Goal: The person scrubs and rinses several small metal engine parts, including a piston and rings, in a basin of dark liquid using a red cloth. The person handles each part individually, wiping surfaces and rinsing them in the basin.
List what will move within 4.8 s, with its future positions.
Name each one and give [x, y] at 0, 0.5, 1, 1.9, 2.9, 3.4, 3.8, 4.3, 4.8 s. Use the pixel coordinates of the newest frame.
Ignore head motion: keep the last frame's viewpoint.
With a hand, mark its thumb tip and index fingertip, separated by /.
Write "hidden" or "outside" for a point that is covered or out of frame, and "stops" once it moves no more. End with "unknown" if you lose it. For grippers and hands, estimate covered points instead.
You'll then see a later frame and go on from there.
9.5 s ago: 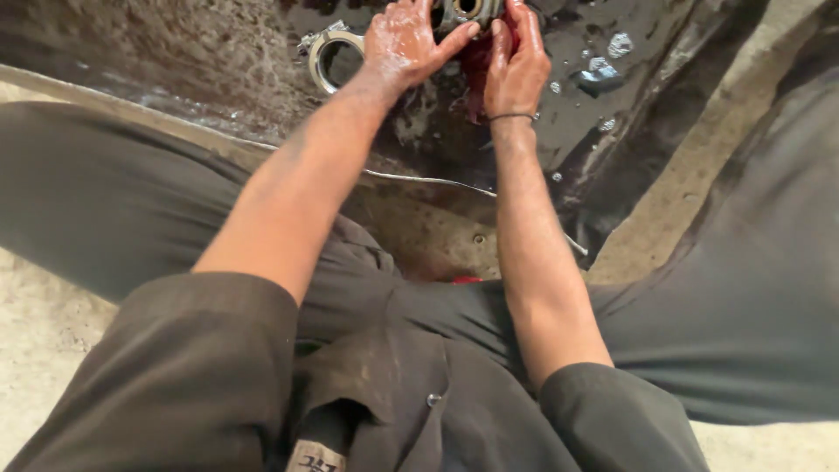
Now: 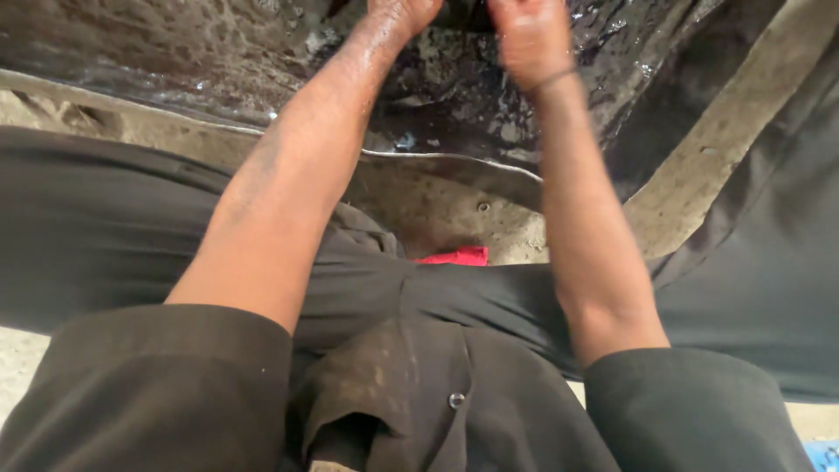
metal piston with connecting rod: hidden hidden outside [378, 4] outside outside outside outside outside
red cloth: hidden hidden [522, 42] [499, 67] [498, 62] [493, 64] [493, 57] [474, 61] [557, 48]

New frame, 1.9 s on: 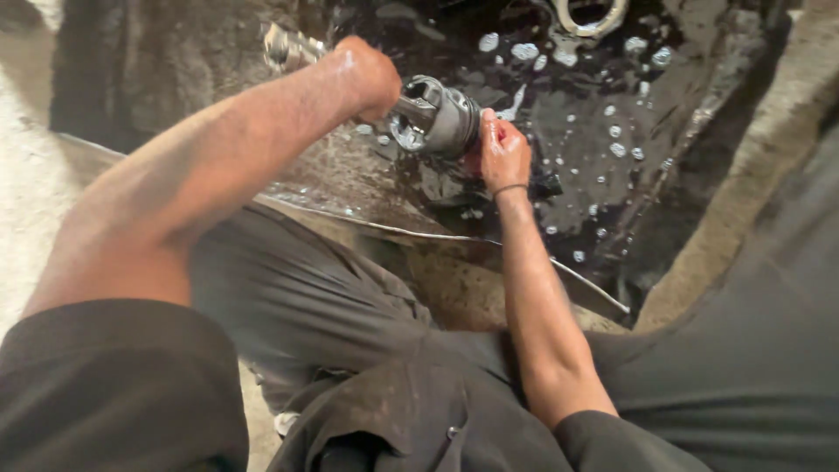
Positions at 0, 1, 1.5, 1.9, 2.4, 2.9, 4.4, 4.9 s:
metal piston with connecting rod: [391, 96] outside outside [251, 5] [273, 39] stops
metal piston with connecting rod: [587, 16] [587, 16] [587, 16] [587, 16] [587, 16] [587, 16] [433, 36] [434, 106]
red cloth: [488, 142] [486, 136] [474, 136] [469, 131] [460, 139] [533, 131] hidden hidden
curved metal connecting rod cap: [603, 26] [603, 26] [603, 26] [603, 26] [603, 26] [603, 26] hidden [450, 132]
left hand: [361, 109]/[370, 101] outside [280, 2]/outside [288, 8]/outside [332, 60]/[305, 33] [395, 141]/[356, 100] [385, 139]/[355, 94] [382, 142]/[350, 100]
right hand: [488, 111]/[486, 133] [478, 146]/[492, 125] [470, 147]/[481, 125] [468, 142]/[479, 119] [459, 151]/[471, 127] [528, 135]/[559, 108] [453, 90]/[478, 93] [463, 88]/[435, 121]

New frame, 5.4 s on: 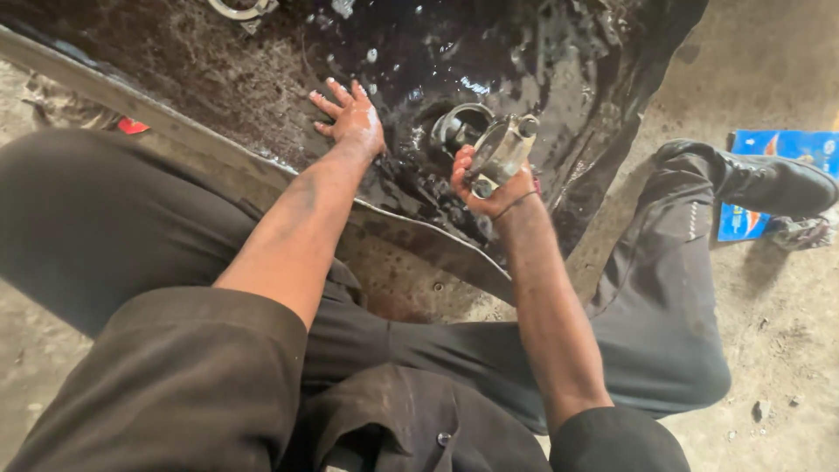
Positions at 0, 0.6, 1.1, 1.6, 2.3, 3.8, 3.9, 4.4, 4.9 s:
metal piston with connecting rod: [482, 144] [517, 150] [570, 141] [586, 133] [582, 138] [572, 138] [580, 138] [613, 142] [622, 143]
curved metal connecting rod cap: [505, 152] [541, 125] [583, 119] [600, 127] [593, 122] [582, 118] [590, 116] [622, 122] [630, 121]
left hand: [382, 148]/[350, 79] [519, 76]/[499, 51] [532, 79]/[521, 80] [543, 102]/[531, 84] [531, 95]/[521, 87] [506, 111]/[495, 98] [506, 109]/[499, 95] [510, 106]/[507, 98] [506, 104]/[491, 103]
right hand: [506, 130]/[474, 145] [504, 113]/[487, 131] [516, 117]/[536, 101] [574, 110]/[560, 107] [561, 98]/[533, 113] [541, 137]/[549, 128] [548, 138]/[553, 123] [561, 142]/[565, 126] [559, 143]/[567, 120]

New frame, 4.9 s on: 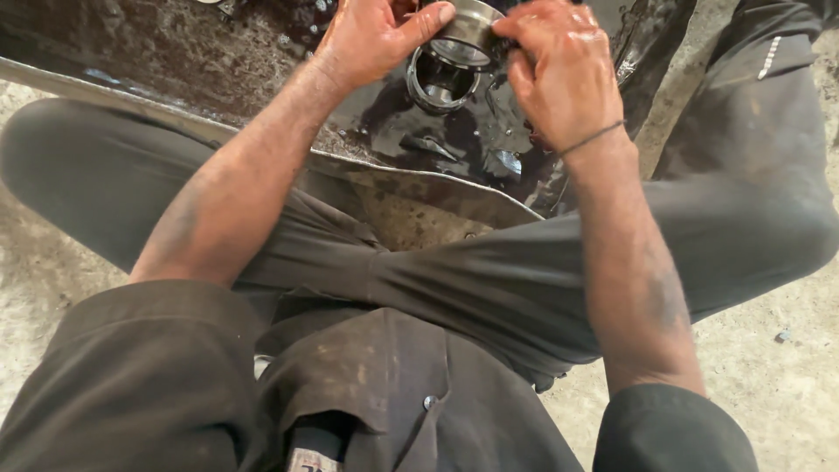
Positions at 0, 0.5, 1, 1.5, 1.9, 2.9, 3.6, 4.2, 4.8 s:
left hand: [446, 15]/[432, 19] [449, 23]/[439, 17] [448, 25]/[445, 15] [449, 29]/[444, 15] [447, 36]/[443, 9] [445, 27]/[431, 19] [447, 64]/[452, 15] [460, 42]/[461, 16] [455, 57]/[460, 9]
right hand: [510, 50]/[512, 15] [505, 48]/[508, 23] [506, 49]/[517, 24] [504, 51]/[515, 27] [509, 53]/[514, 29] [504, 52]/[509, 22] [480, 55]/[489, 17] [523, 62]/[529, 36] [533, 62]/[526, 29]

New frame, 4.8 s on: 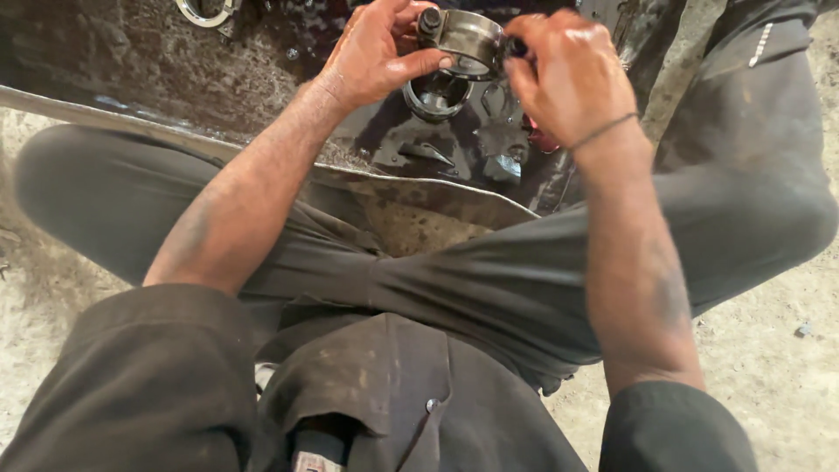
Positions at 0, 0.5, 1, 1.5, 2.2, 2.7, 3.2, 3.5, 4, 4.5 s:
metal piston with connecting rod: [450, 73] [440, 75] [430, 83] [433, 81] [431, 83] [429, 84] [438, 80] [449, 74] [457, 69] [447, 63]
curved metal connecting rod cap: [467, 33] [462, 31] [439, 29] [445, 24] hidden hidden [462, 28] [503, 45] [538, 60] hidden
left hand: [446, 60]/[449, 13] [448, 64]/[447, 16] [448, 65]/[454, 21] [453, 66]/[451, 31] [451, 63]/[454, 28] [451, 68]/[454, 25] [447, 68]/[447, 23] [439, 60]/[441, 25] [445, 56]/[449, 29] [445, 56]/[439, 28]
right hand: [521, 61]/[512, 29] [502, 51]/[495, 31] [439, 45]/[432, 19] [449, 47]/[450, 23] [431, 48]/[443, 25] [440, 48]/[432, 24] [481, 47]/[494, 15] [542, 7]/[569, 12] [535, 90]/[552, 53] [497, 50]/[503, 21]

